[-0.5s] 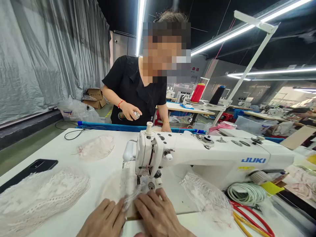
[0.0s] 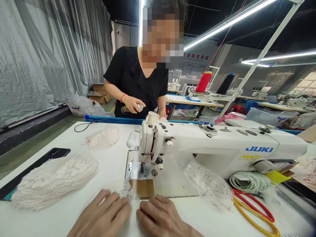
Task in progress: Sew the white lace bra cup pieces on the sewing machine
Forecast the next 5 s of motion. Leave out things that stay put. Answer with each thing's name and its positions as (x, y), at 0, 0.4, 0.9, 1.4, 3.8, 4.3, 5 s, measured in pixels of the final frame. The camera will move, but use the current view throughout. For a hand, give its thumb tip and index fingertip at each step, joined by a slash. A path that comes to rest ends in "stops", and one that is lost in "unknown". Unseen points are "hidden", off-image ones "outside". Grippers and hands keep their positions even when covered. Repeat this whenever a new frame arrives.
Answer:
white lace bra cup piece: (129, 207) (125, 206) (128, 208) (129, 207) (134, 178) (131, 172) (126, 163)
right hand: (143, 219)/(141, 217) (146, 208)/(142, 211) (148, 211)/(143, 210) (147, 207)/(142, 206) (139, 205)/(146, 188) unknown

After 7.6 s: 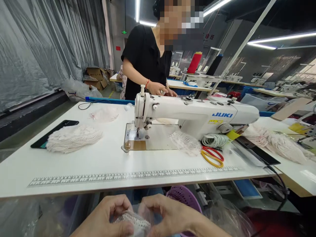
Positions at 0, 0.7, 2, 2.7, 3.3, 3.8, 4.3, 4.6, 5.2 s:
white lace bra cup piece: (133, 223) (129, 232) (132, 234) (133, 233) (132, 232) (131, 229) (131, 231) (133, 231) (137, 227)
left hand: (138, 226)/(128, 220) outside (141, 234)/outside (132, 224)/(126, 234) (131, 229)/outside (130, 228)/(121, 235) (137, 233)/outside (136, 235)/outside (137, 230)/(128, 232)
right hand: outside/(147, 227) outside/(142, 223) (141, 221)/(143, 219) outside/(143, 228) outside/(140, 233) outside/(140, 232) outside/(138, 233) outside/(140, 235) outside/(144, 229)

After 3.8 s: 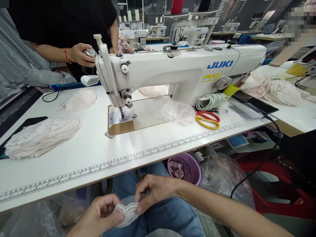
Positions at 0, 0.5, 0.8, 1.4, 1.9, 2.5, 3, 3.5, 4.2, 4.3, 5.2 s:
white lace bra cup piece: (126, 212) (126, 214) (128, 213) (131, 210) (124, 207) (135, 123) (127, 136) (128, 122) (131, 119) (132, 119) (125, 114)
left hand: (125, 212)/(120, 217) (133, 215)/(123, 221) (133, 216)/(124, 221) (131, 213)/(125, 214) (127, 201)/(118, 202) (119, 132)/(122, 138) (120, 132)/(125, 139) (116, 120)/(125, 121) (117, 117)/(124, 115) stops
right hand: (141, 223)/(137, 210) (138, 223)/(135, 213) (141, 226)/(136, 214) (140, 223)/(140, 208) (145, 231)/(142, 205) (155, 122)/(153, 123) (132, 142)/(133, 136) (130, 129)/(130, 119) (128, 116)/(130, 111) (128, 116)/(131, 112) (127, 124)/(130, 125)

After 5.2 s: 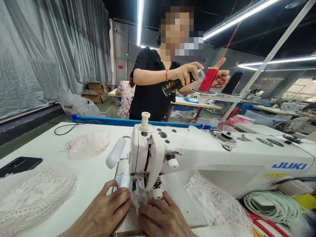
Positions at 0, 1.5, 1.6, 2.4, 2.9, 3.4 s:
white lace bra cup piece: (138, 196) hidden hidden hidden hidden outside

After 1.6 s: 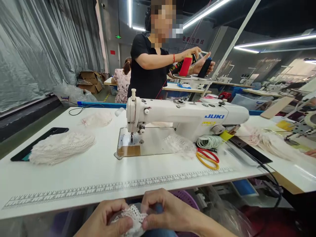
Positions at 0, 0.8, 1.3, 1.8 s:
white lace bra cup piece: (131, 221) outside (115, 207) (118, 154)
left hand: (137, 216)/(129, 226) (133, 235)/outside (124, 186)/(122, 192) (129, 148)/(128, 147)
right hand: (137, 234)/(144, 221) outside (128, 190)/(133, 196) (137, 149)/(132, 150)

